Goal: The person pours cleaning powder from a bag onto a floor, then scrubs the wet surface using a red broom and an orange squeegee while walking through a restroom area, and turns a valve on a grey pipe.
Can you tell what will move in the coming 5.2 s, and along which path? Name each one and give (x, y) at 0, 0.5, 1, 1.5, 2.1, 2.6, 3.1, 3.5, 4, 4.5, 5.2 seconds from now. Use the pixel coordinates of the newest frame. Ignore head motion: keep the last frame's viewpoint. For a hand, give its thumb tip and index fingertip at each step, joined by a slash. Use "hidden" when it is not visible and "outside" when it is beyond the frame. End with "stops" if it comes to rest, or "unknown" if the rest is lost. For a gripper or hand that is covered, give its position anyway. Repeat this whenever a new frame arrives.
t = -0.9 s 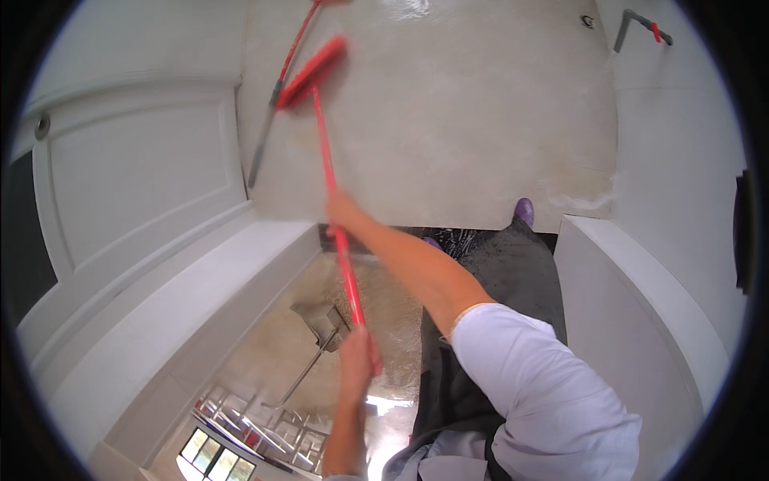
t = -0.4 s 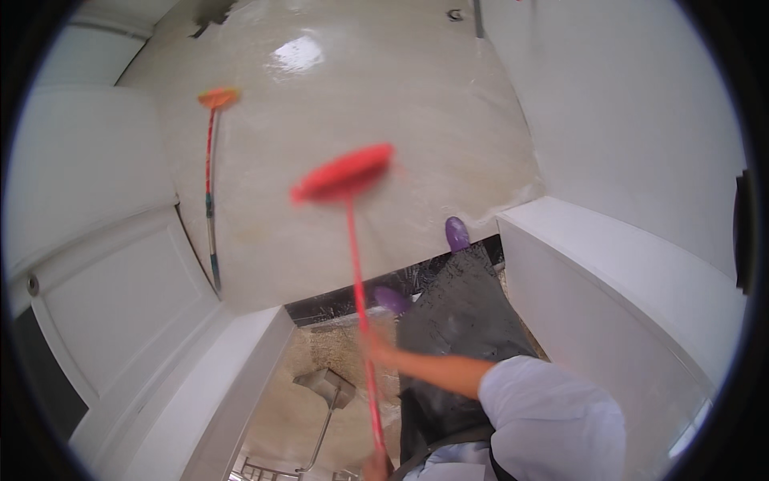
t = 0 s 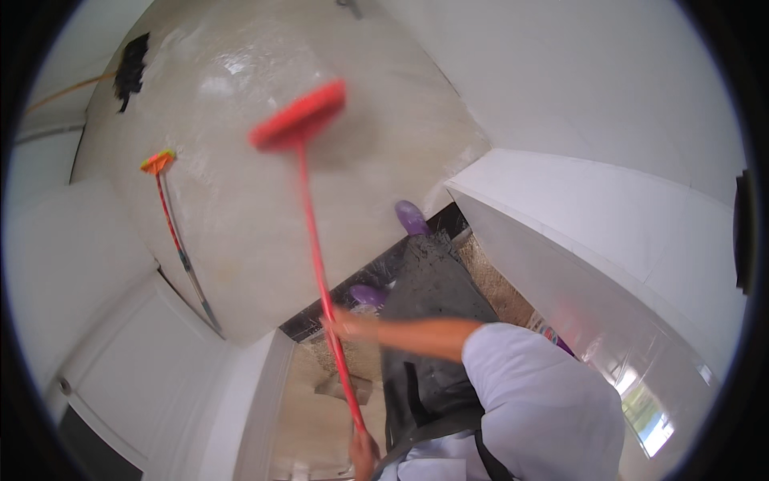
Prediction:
red broom: (315, 240) (363, 168) (364, 320) (295, 251) (262, 204) (253, 123) (254, 123) (259, 127) (262, 127) (338, 134) (272, 217)
left hand: (365, 429)/(372, 440) (371, 344)/(377, 362) outside (346, 415)/(354, 414) (277, 416)/(291, 431) (233, 315)/(256, 350) (244, 283)/(267, 317) (264, 280)/(288, 312) (280, 250)/(305, 281) (331, 338)/(347, 363) (359, 396)/(385, 416)
right hand: (321, 316)/(323, 323) (350, 189)/(353, 202) (367, 383)/(369, 384) (339, 196)/(342, 198) (419, 41)/(422, 46) outside/(343, 8) outside/(336, 5) outside/(333, 3) (328, 2)/(334, 3) (321, 216)/(325, 233) (303, 308)/(313, 314)

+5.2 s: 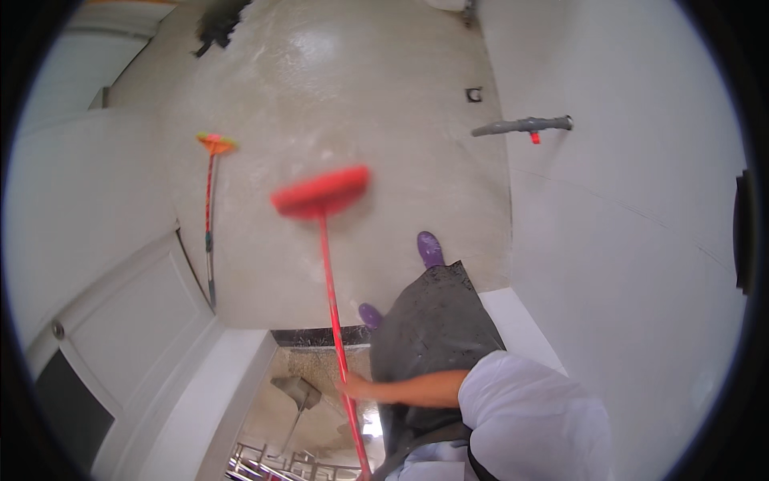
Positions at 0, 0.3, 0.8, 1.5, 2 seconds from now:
red broom: (333, 307) (307, 298) (288, 280) (263, 133) (291, 117)
left hand: (363, 453)/(372, 465) (344, 421)/(353, 437) (300, 429)/(308, 441) (245, 293)/(256, 308) (234, 269)/(240, 288)
right hand: (336, 384)/(342, 389) (318, 346)/(320, 353) (298, 347)/(304, 351) (265, 171)/(275, 178) (286, 168)/(288, 176)

